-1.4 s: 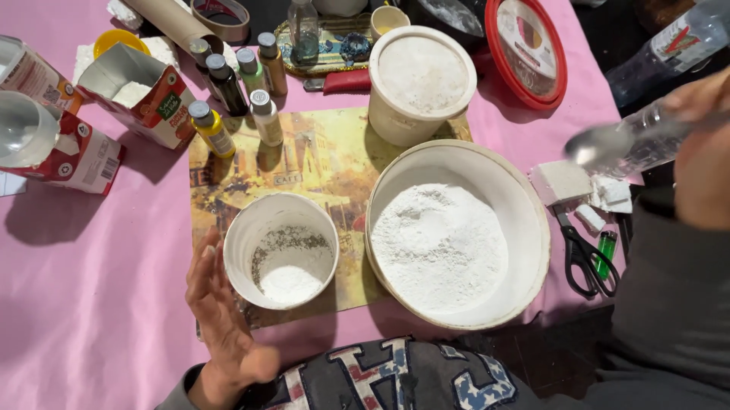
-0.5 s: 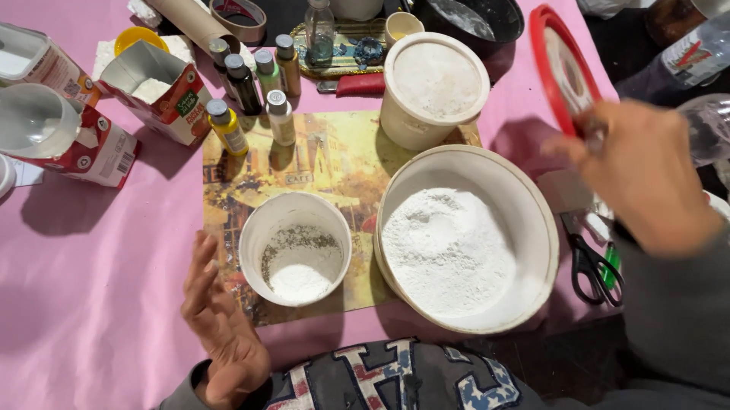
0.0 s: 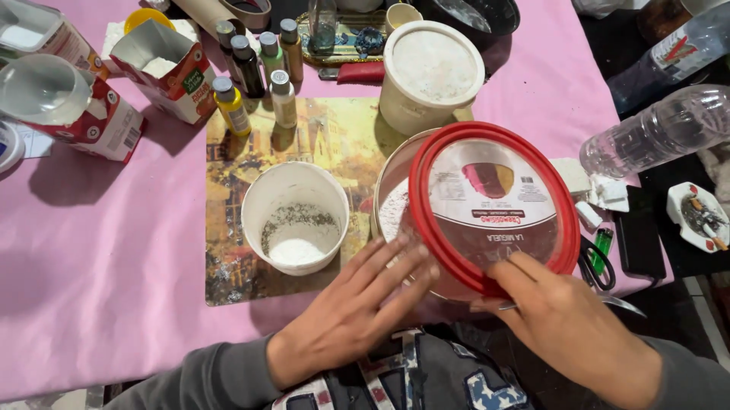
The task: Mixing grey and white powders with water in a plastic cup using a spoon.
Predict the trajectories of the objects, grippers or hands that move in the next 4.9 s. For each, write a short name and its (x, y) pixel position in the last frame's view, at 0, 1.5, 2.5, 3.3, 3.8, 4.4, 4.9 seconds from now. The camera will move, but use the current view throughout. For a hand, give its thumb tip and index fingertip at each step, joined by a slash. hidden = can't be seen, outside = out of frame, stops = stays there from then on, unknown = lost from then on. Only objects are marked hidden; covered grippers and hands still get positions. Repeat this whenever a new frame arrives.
white plastic cup: (294, 218) (294, 218) (294, 218) (294, 218) (294, 218) (294, 218) (306, 236)
metal spoon: (610, 301) hidden (607, 279) (573, 188) (577, 187) (575, 198) (474, 194)
red-rimmed lid: (493, 207) (464, 213) (559, 158) (573, 52) (565, 54) (560, 83) (560, 83)
large tub of white powder: (445, 222) (463, 221) (534, 175) (559, 80) (554, 79) (536, 98) (536, 98)
left hand: (402, 315)/(430, 274) (409, 299)/(413, 236) (493, 193)/(477, 136) (519, 49)/(513, 28) (516, 48)/(501, 34) outside/(601, 374) (303, 312)/(234, 193)
right hand: (492, 311)/(492, 272) (531, 178)/(529, 177) (620, 182)/(604, 208) (617, 89)/(600, 111) (612, 88)/(593, 114) (671, 166)/(567, 172) (547, 171)/(497, 157)

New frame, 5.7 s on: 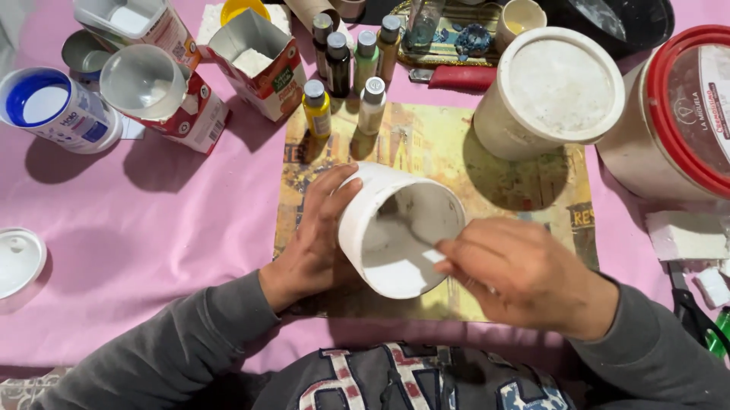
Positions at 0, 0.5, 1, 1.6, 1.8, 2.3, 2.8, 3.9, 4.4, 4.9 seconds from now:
white plastic cup: (401, 231) (407, 248) (408, 248) (411, 247) (411, 245) (409, 244) (412, 246) stops
metal spoon: (429, 243) (427, 242) (436, 246) (424, 253) (442, 241) (432, 279) (414, 268) (439, 229) (428, 247) (440, 240)
left hand: (382, 269)/(357, 184) (387, 276)/(370, 197) (388, 281)/(369, 198) (389, 282)/(372, 197) (390, 280)/(371, 196) (391, 279)/(368, 193) (391, 281)/(372, 196) (393, 282)/(371, 197) (392, 285)/(378, 200) (392, 286)/(378, 198)
right hand: (444, 263)/(444, 245) (437, 277)/(432, 250) (446, 274)/(446, 254) (433, 283)/(428, 258) (446, 265)/(448, 247) (450, 288)/(448, 279) (437, 288)/(423, 261) (451, 250)/(451, 228) (447, 286)/(444, 261) (444, 274)/(441, 252)

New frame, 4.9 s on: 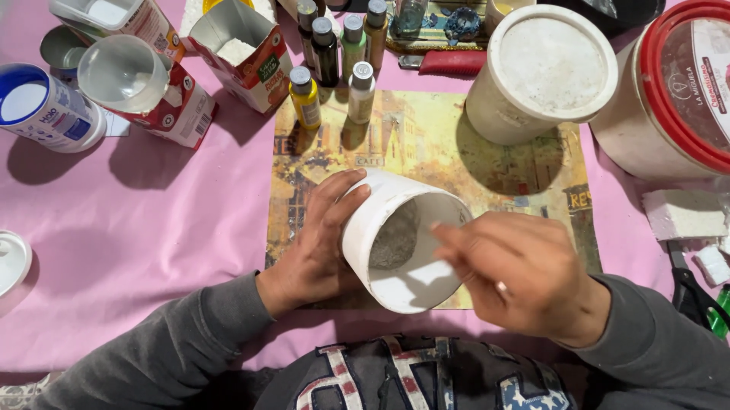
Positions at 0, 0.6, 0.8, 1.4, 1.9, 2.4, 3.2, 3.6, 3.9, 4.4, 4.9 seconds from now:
metal spoon: (430, 229) (425, 257) (413, 261) (428, 243) (432, 220) (420, 226) (407, 262) (431, 226) (419, 272) (407, 268) (425, 231)
left hand: (385, 279)/(366, 189) (389, 265)/(352, 196) (388, 272)/(354, 195) (384, 270)/(358, 190) (385, 274)/(355, 186) (384, 272)/(356, 188) stops
right hand: (435, 264)/(431, 242) (427, 263)/(429, 241) (453, 286)/(430, 265) (450, 265)/(443, 248) (463, 244)/(448, 224) (456, 250)/(437, 230) (451, 279)/(420, 263) (460, 254)/(445, 234) (460, 293)/(441, 275) (461, 288)/(420, 264) (450, 275)/(426, 246)

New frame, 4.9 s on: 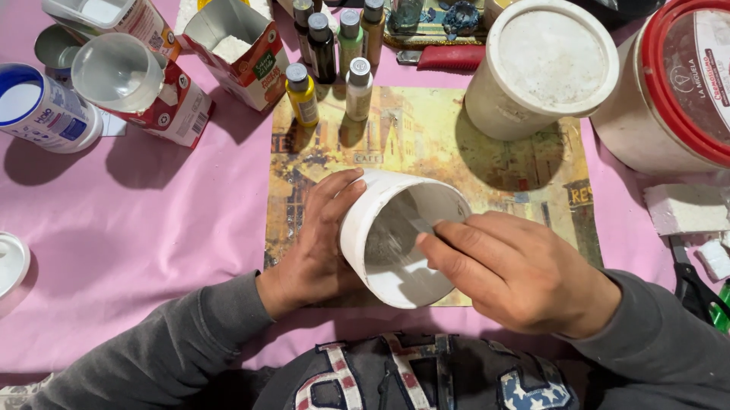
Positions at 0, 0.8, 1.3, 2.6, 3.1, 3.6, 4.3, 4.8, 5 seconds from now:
white plastic cup: (405, 238) (402, 234) (397, 211) (433, 247) (432, 237) (438, 238) (436, 243) (436, 240) (433, 237)
metal spoon: (424, 228) (426, 252) (439, 217) (440, 223) (434, 213) stops
clear plastic water bottle: hidden hidden hidden hidden hidden (657, 260) (576, 264) (569, 264) (571, 260)
left hand: (386, 281)/(360, 186) (385, 278)/(357, 184) (376, 278)/(338, 180) (404, 300)/(387, 202) (409, 291)/(384, 193) (411, 289)/(399, 190) (400, 291)/(386, 201) (400, 290)/(385, 200) (404, 289)/(384, 194)
right hand: (450, 272)/(426, 243) (441, 264)/(436, 254) outside unknown

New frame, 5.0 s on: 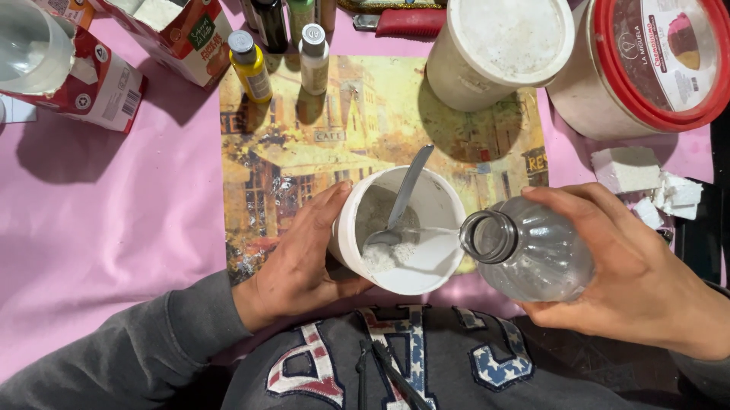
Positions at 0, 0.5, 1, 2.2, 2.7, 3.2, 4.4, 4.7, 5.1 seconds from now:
white plastic cup: (398, 230) (399, 231) (400, 232) (391, 219) (389, 218) (389, 230) (388, 241) stops
metal spoon: (399, 203) (399, 203) (401, 205) (391, 197) (389, 194) (389, 203) (402, 243) (412, 246) (406, 235)
clear plastic water bottle: (534, 248) (543, 236) (535, 252) (597, 201) (619, 125) (594, 124) stops
left hand: (371, 284)/(346, 187) (367, 282)/(348, 184) (368, 286)/(349, 188) (364, 277)/(342, 177) (366, 283)/(346, 178) (365, 289)/(361, 175) (359, 281)/(343, 185) stops
right hand: (529, 310)/(529, 193) (528, 289)/(551, 169) (537, 307)/(529, 191) (548, 250)/(622, 151) (563, 161)/(695, 105) (579, 181)/(700, 150) (435, 283)/(416, 253) (437, 271)/(427, 250) (440, 266)/(420, 244)

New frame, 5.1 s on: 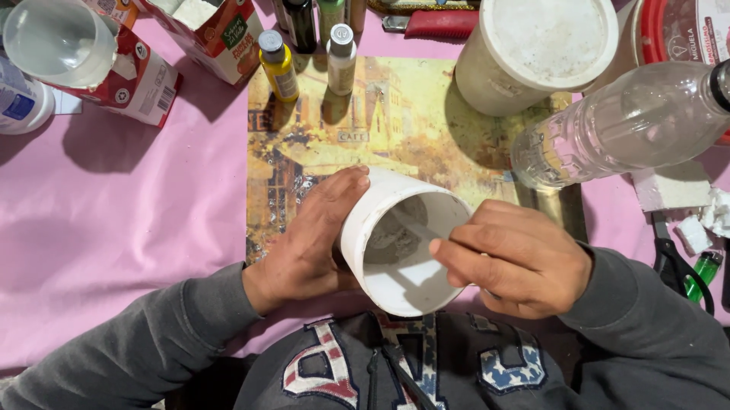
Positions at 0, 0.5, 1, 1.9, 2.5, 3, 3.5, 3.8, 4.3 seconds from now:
metal spoon: (427, 233) (429, 258) (418, 252) (428, 234) (423, 233) (436, 259) (440, 233) (452, 235) (438, 237)
right hand: (460, 267)/(440, 243) (467, 278)/(448, 262) (454, 274)/(433, 255) (463, 267)/(442, 240) (461, 262)/(438, 233) (473, 286)/(454, 264) (471, 275)/(451, 241) (471, 234)/(475, 226) (466, 237)/(459, 229)

